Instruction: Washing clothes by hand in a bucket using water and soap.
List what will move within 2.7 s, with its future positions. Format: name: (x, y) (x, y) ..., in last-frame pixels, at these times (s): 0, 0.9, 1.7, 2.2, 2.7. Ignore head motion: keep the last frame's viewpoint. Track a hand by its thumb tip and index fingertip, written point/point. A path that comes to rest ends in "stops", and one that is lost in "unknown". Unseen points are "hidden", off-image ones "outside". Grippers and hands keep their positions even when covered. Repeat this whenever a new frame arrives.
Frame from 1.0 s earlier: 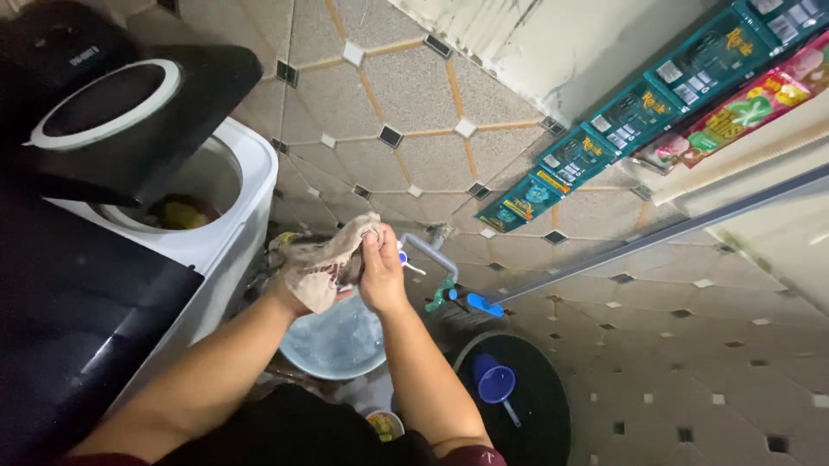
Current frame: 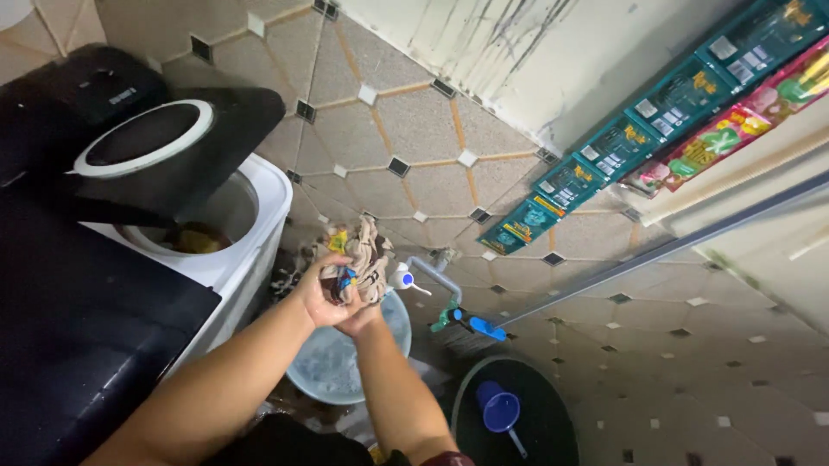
beige printed garment: (356, 263) (360, 271) (286, 189) (206, 219) (206, 219)
left hand: (346, 259)/(358, 263) (379, 280)/(372, 266) (283, 219)/(254, 182) (289, 228)/(264, 193) (360, 286)/(353, 261)
right hand: (384, 259)/(347, 245) (346, 238)/(350, 233) (311, 197)/(300, 193) (344, 210)/(347, 189) (403, 280)/(417, 255)

